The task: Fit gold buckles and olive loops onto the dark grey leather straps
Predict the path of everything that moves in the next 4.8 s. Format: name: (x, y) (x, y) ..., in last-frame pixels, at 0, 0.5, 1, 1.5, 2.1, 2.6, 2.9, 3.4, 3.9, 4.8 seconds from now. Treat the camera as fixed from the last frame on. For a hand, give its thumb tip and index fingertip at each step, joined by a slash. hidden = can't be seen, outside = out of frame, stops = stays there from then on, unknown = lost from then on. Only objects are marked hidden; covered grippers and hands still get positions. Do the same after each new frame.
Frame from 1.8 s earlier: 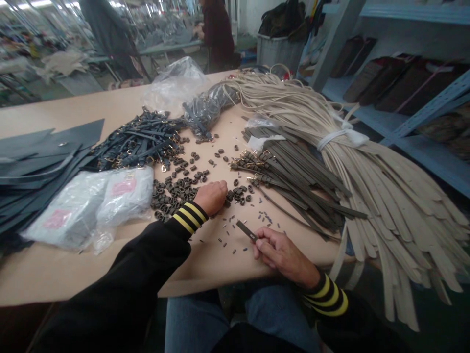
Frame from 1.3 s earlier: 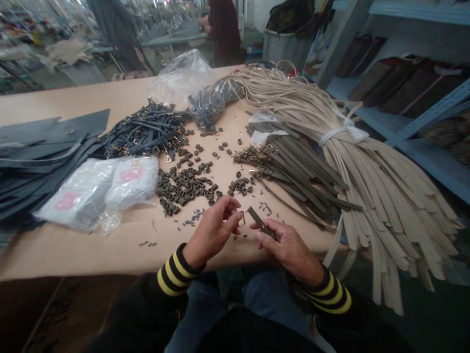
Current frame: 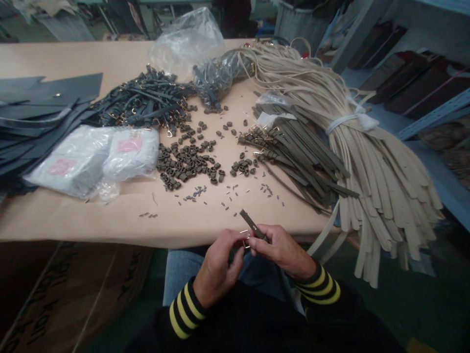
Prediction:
dark grey leather strap: (254, 227) (251, 233) (252, 234) (254, 242) (251, 241) (250, 244) (252, 243) (256, 264) (243, 260) (241, 259)
gold buckle: (245, 239) (243, 245) (243, 246) (246, 254) (241, 255) (244, 251) (238, 252) (244, 260) (251, 266) (247, 263)
left hand: (242, 248)/(248, 239) (244, 239)/(239, 250) (245, 240)/(240, 252) (246, 252)/(252, 261) (242, 251)/(242, 259) (243, 252)/(241, 260) (237, 248)/(235, 256) (243, 257)/(241, 264) (252, 260)/(248, 268) (243, 254)/(241, 262)
right hand: (247, 240)/(252, 249) (248, 248)/(252, 261) (246, 251)/(251, 259) (250, 252)/(257, 262) (243, 253)/(251, 260) (242, 257)/(249, 262) (258, 247)/(259, 258) (257, 266)/(261, 276) (249, 265)/(245, 260) (250, 263)/(250, 267)

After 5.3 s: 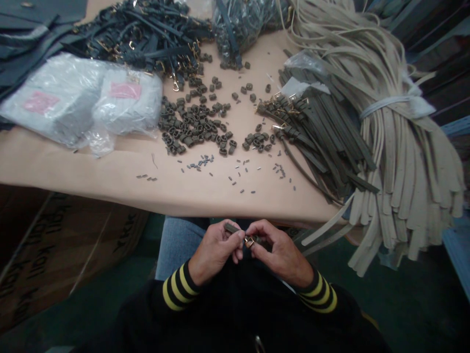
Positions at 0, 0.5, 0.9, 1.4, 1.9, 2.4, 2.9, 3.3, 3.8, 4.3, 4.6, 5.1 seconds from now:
dark grey leather strap: (242, 235) (251, 240) (254, 237) (257, 234) (258, 248) (257, 247) (256, 242) (255, 241) (255, 249) (253, 250) (255, 241) (239, 175)
gold buckle: (249, 240) (246, 240) (248, 238) (255, 237) (245, 250) (243, 249) (243, 244) (241, 241) (243, 248) (233, 245) (228, 236) (213, 192)
left hand: (249, 231)/(242, 240) (248, 230)/(241, 240) (244, 232)/(241, 236) (245, 242)/(259, 236) (246, 251)/(241, 253) (246, 250)/(240, 250) (241, 243)/(240, 248) (240, 241)/(242, 238) (246, 244)/(240, 243) (242, 246)/(235, 241) (237, 235)/(235, 242) (222, 187)/(219, 200)
right hand: (248, 242)/(247, 238) (250, 242)/(242, 236) (250, 238)/(245, 233) (253, 238)/(250, 233) (247, 252)/(242, 250) (248, 249)/(239, 248) (247, 246)/(241, 241) (245, 244)/(246, 246) (250, 251)/(250, 253) (252, 249)/(251, 249) (252, 241)/(247, 240) (235, 152)/(227, 150)

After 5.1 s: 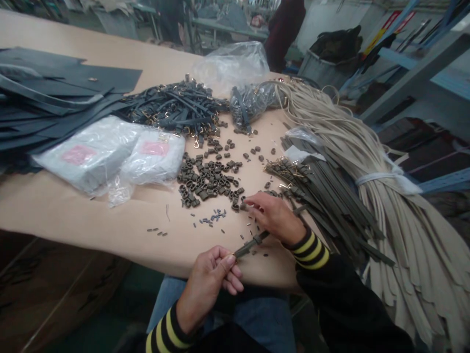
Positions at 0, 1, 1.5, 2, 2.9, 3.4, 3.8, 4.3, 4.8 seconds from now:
dark grey leather strap: (257, 239) (274, 240) (282, 255) (283, 251) (282, 250) (275, 288) (270, 302) (268, 307) (268, 307)
gold buckle: (231, 257) (239, 273) (241, 282) (243, 278) (240, 270) (243, 287) (246, 299) (244, 303) (240, 294)
small olive loop: (244, 206) (258, 263) (257, 278) (251, 278) (251, 274) (257, 286) (259, 299) (257, 305) (256, 303)
left hand: (242, 254)/(235, 266) (248, 274)/(242, 281) (250, 282)/(244, 294) (250, 281)/(250, 287) (250, 276)/(247, 281) (249, 282)/(245, 299) (257, 294)/(251, 315) (255, 304)/(251, 318) (254, 296)/(250, 306)
right hand: (251, 210)/(243, 207) (261, 264)/(262, 275) (260, 277)/(265, 287) (254, 282)/(255, 276) (257, 278)/(248, 269) (271, 297)/(273, 293) (259, 308)/(254, 298) (256, 309)/(250, 308) (258, 317)/(252, 300)

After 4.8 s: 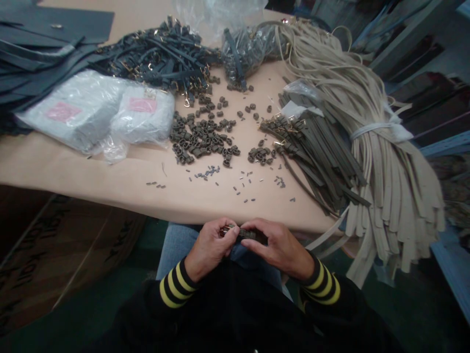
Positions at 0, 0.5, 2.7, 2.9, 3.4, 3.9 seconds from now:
clear plastic bag with pink label: (142, 117) (142, 117) (142, 127) (136, 119) (142, 136) (143, 143)
left hand: (241, 228)/(238, 236) (243, 237)/(242, 242) (121, 131)/(123, 136) (103, 123)/(110, 135) (96, 115)/(99, 117) (69, 129)/(86, 124)
right hand: (245, 241)/(240, 232) (252, 244)/(256, 260) (149, 137)/(149, 129) (149, 122)/(153, 126) (148, 156)/(148, 156) (179, 127)/(187, 130)

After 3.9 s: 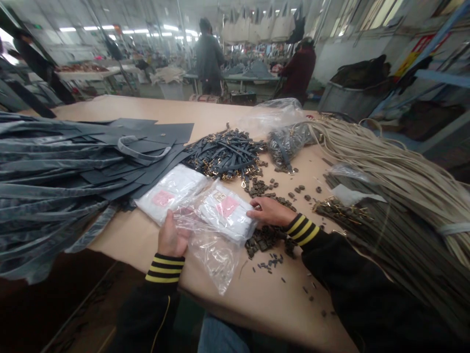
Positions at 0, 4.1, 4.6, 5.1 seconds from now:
clear plastic bag with pink label: (219, 224) (242, 197) (230, 193) (247, 180)
stack of white paper packets: hidden hidden (224, 208) (215, 219)
right hand: (249, 211)/(253, 212) (249, 152)/(251, 159) (247, 133)/(251, 145) (256, 134)/(257, 144)

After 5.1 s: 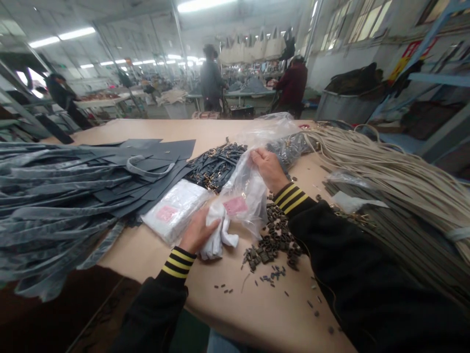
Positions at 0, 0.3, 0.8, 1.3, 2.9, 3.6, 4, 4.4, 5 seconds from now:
clear plastic bag with pink label: (242, 194) (244, 195) (234, 199) (244, 202) (236, 201) (233, 195) (238, 195) (255, 190) (246, 192)
left hand: (219, 218)/(214, 207) (223, 199)/(226, 200) (214, 201)/(214, 208) (229, 212)/(234, 215) (227, 219)/(222, 217) (212, 196)/(211, 190) (221, 190)/(215, 180) (275, 181)/(275, 171) (242, 214)/(236, 220)
right hand: (249, 151)/(250, 160) (254, 149)/(254, 159) (235, 229)/(236, 236) (244, 222)/(246, 220) (238, 225)/(244, 227) (238, 233)/(243, 227) (245, 228)/(246, 227) (251, 217)/(253, 214) (256, 215)/(264, 198)

